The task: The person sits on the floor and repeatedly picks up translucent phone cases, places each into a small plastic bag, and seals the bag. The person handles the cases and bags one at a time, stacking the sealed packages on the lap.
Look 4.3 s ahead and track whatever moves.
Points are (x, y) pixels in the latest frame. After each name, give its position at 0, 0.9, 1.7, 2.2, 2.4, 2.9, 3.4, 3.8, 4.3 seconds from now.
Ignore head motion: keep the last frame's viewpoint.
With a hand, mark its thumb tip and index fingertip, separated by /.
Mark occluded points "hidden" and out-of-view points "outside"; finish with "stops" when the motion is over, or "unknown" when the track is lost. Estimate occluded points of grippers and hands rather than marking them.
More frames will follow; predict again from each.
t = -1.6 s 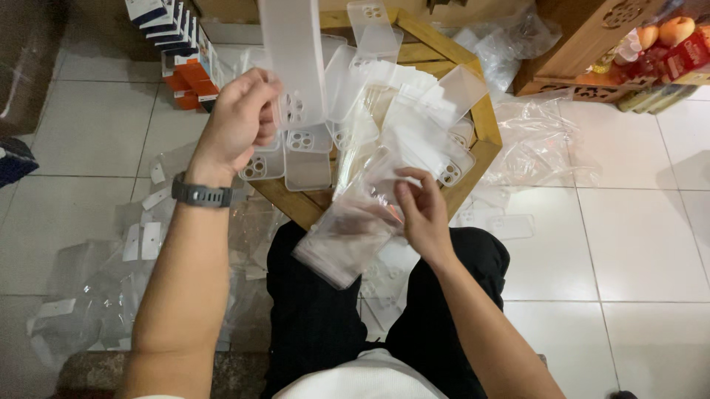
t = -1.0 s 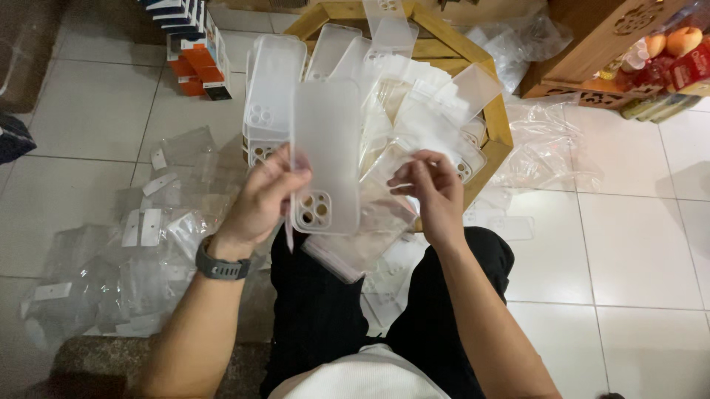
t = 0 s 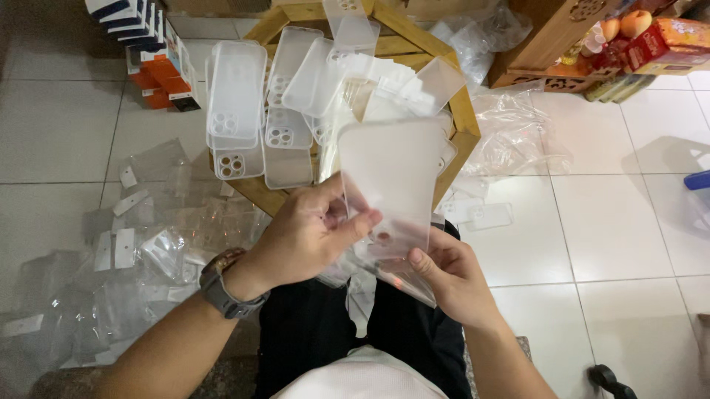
translucent phone case: (388, 188) (381, 274) (381, 287) (390, 313) (386, 317) (375, 350) (364, 352) (214, 277) hidden
clear plastic bag with white header: (397, 272) (381, 277) (381, 287) (390, 296) (385, 303) (372, 353) (359, 354) (214, 287) hidden
clear plastic bag with white header: hidden hidden hidden hidden hidden hidden hidden (363, 210) (456, 213)
left hand: (378, 222)/(363, 216) (376, 275)/(379, 246) (371, 225)/(369, 221) (313, 227)/(331, 241) (350, 264)/(368, 258) (330, 296)/(361, 284) (321, 292)/(326, 292) (175, 227)/(175, 219) (291, 95)/(282, 97)
right hand: (410, 251)/(392, 230) (416, 238)/(384, 223) (392, 257)/(371, 244) (450, 232)/(417, 220) (441, 230)/(409, 219) (417, 288)/(395, 279) (391, 308)/(383, 280) (362, 240)/(354, 224) (508, 218)/(488, 203)

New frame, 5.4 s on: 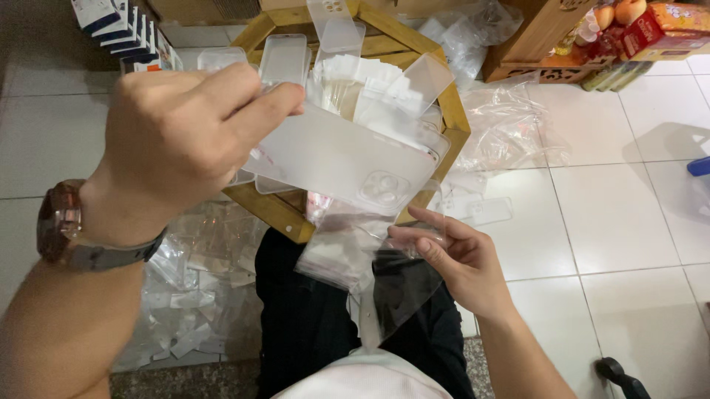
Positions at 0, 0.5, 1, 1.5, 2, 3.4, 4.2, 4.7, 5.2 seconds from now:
translucent phone case: (338, 161) (367, 240) (372, 279) (370, 283) (375, 291) (364, 327) (342, 324) hidden hidden
clear plastic bag with white header: (402, 283) (389, 286) (380, 285) (376, 284) (382, 297) (372, 328) (349, 337) hidden hidden
clear plastic bag with white header: hidden hidden hidden hidden hidden hidden hidden (366, 196) (513, 236)
left hand: (288, 109)/(292, 97) (348, 182)/(341, 178) (396, 235)/(381, 226) (379, 268)/(371, 243) (381, 246)/(378, 230) (343, 273)/(369, 260) (314, 293)/(318, 294) (199, 224)/(197, 220) (284, 81)/(276, 87)
right hand: (422, 241)/(412, 212) (419, 259)/(394, 237) (423, 245)/(391, 233) (415, 235)/(382, 222) (392, 252)/(371, 241) (412, 268)/(392, 260) (386, 301)/(380, 274) (377, 225)/(370, 218) (535, 244)/(516, 200)

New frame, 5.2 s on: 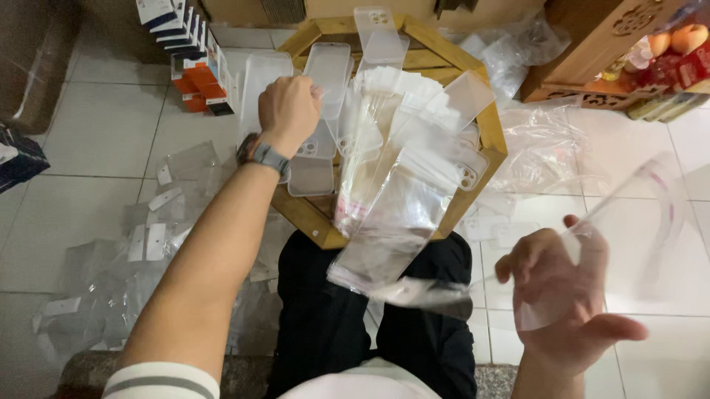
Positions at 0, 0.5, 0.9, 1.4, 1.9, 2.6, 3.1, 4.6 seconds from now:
translucent phone case: hidden (357, 151) (361, 166) (366, 161) (398, 154) (413, 294) (408, 305) (391, 318)
clear plastic bag with white header: (544, 266) (447, 308) (435, 289) (419, 300) (420, 315) (414, 300) (407, 310) (394, 307)
left hand: (324, 87)/(315, 93) (367, 116)/(359, 118) (361, 127)/(353, 122) (365, 119)/(359, 109) (356, 78)/(341, 76) (410, 269)/(402, 252) (417, 271)/(428, 246) (376, 269)/(396, 272)
right hand: (568, 278)/(551, 229) (512, 276)/(466, 270) (472, 270)/(445, 259) (441, 269)/(427, 244) (440, 265)/(429, 237) (460, 257)/(429, 238) (433, 277)/(423, 257) (468, 256)/(445, 237)

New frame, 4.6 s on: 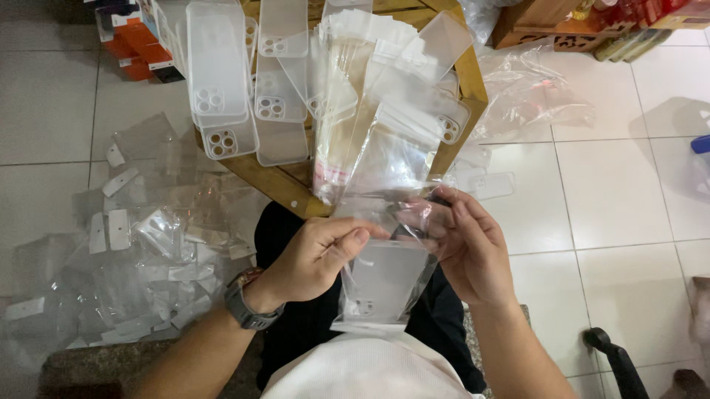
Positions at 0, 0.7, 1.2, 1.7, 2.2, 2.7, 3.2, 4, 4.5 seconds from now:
translucent phone case: (383, 283) (382, 338) (284, 283) (224, 239) hidden hidden hidden hidden hidden
clear plastic bag with white header: (385, 272) (382, 341) (289, 294) (224, 245) hidden hidden hidden hidden hidden
translucent phone case: (324, 83) (324, 83) (324, 83) (324, 83) (324, 83) (324, 83) (324, 83) (347, 138) (353, 149)
clear plastic bag with white header: hidden hidden (378, 185) (384, 170) (377, 187) (381, 176) (383, 183) (513, 248) (447, 245)
left hand: (363, 236)/(383, 236) (325, 306)/(360, 303) (249, 237)/(255, 237) (236, 190)/(236, 181) (299, 183)/(298, 185) (316, 196)/(310, 198) (355, 213)/(350, 191) (351, 172)/(342, 171) (324, 97)/(315, 101)
right hand: (454, 213)/(430, 195) (421, 291)/(407, 283) (383, 249)/(381, 216) (392, 201)/(381, 195) (387, 197)/(377, 191) (378, 201)/(378, 193) (430, 162)/(414, 166) (494, 226)/(465, 218) (480, 218)/(452, 224)

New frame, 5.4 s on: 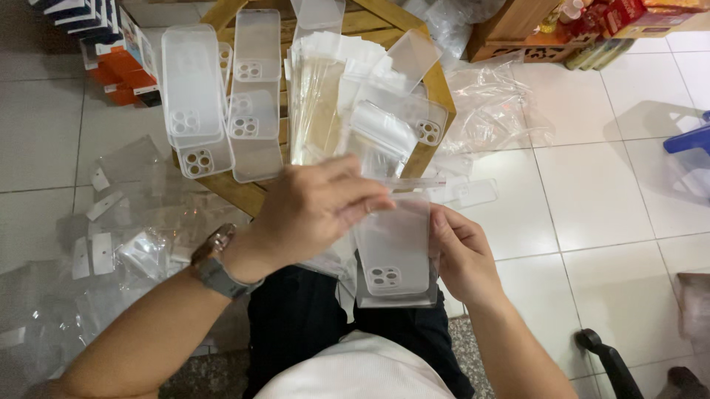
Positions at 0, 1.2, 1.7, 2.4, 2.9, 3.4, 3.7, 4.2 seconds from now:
translucent phone case: (394, 246) (381, 269) (383, 271) (369, 305) (354, 353) (263, 284) (214, 269) hidden
clear plastic bag with white header: (397, 249) (382, 272) (384, 276) (371, 297) (356, 356) (274, 297) (215, 278) hidden
clear plastic bag with white header: hidden hidden hidden hidden hidden (363, 177) (356, 167) (496, 189)
left hand: (383, 192)/(374, 188) (398, 234)/(400, 207) (365, 199)/(365, 202) (351, 248)/(371, 249) (303, 313)/(334, 309) (220, 254)/(225, 254) (168, 237)/(154, 223) (176, 100)/(154, 103)
right hand: (440, 215)/(408, 210) (411, 236)/(398, 220) (405, 240)/(392, 226) (432, 237)/(409, 227) (400, 302)/(388, 301) (353, 258)/(349, 230) (350, 224)/(340, 210) (568, 203)/(544, 171)

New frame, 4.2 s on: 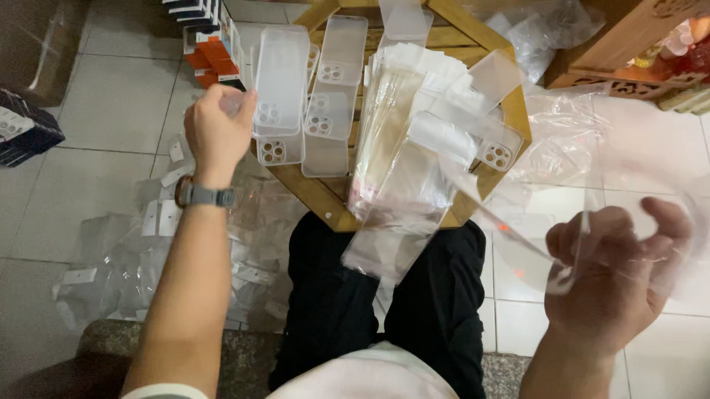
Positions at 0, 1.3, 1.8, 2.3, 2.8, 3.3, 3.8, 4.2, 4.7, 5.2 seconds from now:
translucent phone case: (281, 78) (407, 221) (413, 272) (411, 283) (408, 290) (416, 303) (398, 325) (386, 354) (288, 289) hidden
clear plastic bag with white header: (566, 227) (408, 264) (415, 274) (411, 285) (406, 292) (414, 288) (399, 325) (383, 359) (288, 301) hidden
left hand: (260, 91)/(241, 92) (395, 207)/(390, 181) (396, 266)/(402, 228) (419, 251)/(430, 227) (413, 246)/(407, 239) (335, 199)/(353, 203) (376, 262)/(403, 257) (336, 318)/(364, 327) (263, 243)/(268, 246) (262, 152)/(253, 151)
right hand: (653, 259)/(627, 218) (436, 259)/(418, 236) (469, 240)/(433, 218) (437, 256)/(420, 235) (423, 259)/(410, 243) (491, 240)/(463, 229) (446, 267)/(428, 251) (442, 321)/(424, 317) (392, 269)/(390, 242) (422, 203)/(409, 198)

